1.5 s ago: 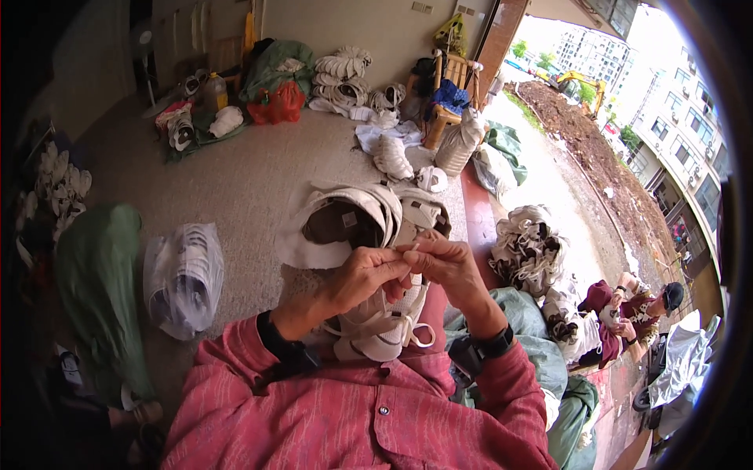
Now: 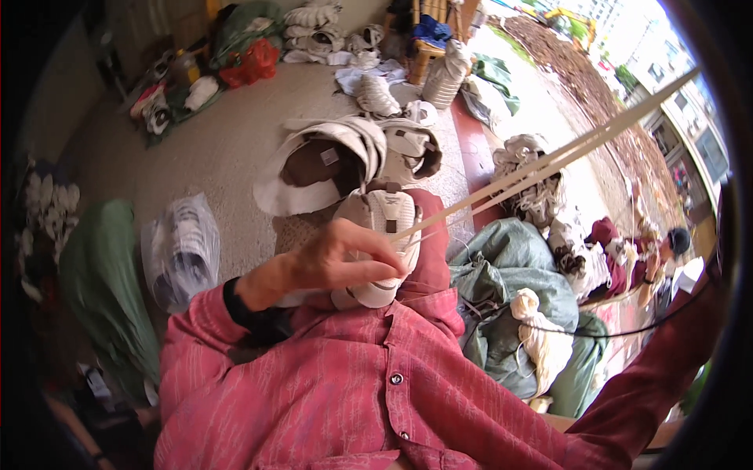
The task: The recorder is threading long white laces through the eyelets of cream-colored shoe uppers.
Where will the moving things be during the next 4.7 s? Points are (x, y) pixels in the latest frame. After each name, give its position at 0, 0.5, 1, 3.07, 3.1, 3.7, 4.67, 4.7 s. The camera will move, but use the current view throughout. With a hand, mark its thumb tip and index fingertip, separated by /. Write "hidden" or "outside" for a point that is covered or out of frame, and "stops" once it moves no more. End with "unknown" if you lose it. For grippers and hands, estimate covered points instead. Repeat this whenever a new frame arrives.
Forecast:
long white shoelace: (482, 197) (443, 199) (409, 201) (412, 260) (413, 260) (416, 260) (354, 226) (353, 228)
cream shoe upper: (381, 244) (405, 253) (405, 253) (375, 257) (376, 256) (376, 257) (373, 247) (373, 248)
left hand: (389, 279)/(399, 272) (407, 202)/(420, 197) (368, 174)/(380, 180) (405, 243)/(407, 241) (405, 243)/(407, 241) (411, 250)/(409, 243) (195, 149)/(192, 147) (220, 164)/(215, 163)

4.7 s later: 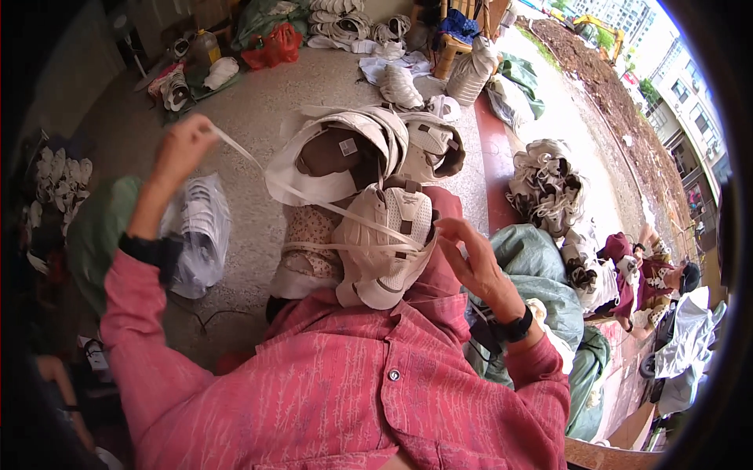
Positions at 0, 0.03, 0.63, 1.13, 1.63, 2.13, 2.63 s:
long white shoelace: (365, 223) (364, 224) (400, 244) (386, 245) (386, 246) (375, 246) (409, 243)
left hand: (203, 132)/(201, 130) (229, 149)/(224, 147) (389, 244)/(387, 226) (403, 230)/(404, 213) (411, 223)/(392, 221) (362, 177)/(355, 188) (291, 229)/(311, 229)
right hand: (441, 244)/(439, 235) (445, 244)/(442, 233) (422, 273)/(422, 262) (435, 260)/(434, 249) (428, 257)/(431, 247) (421, 232)/(417, 220) (574, 234)/(570, 218)

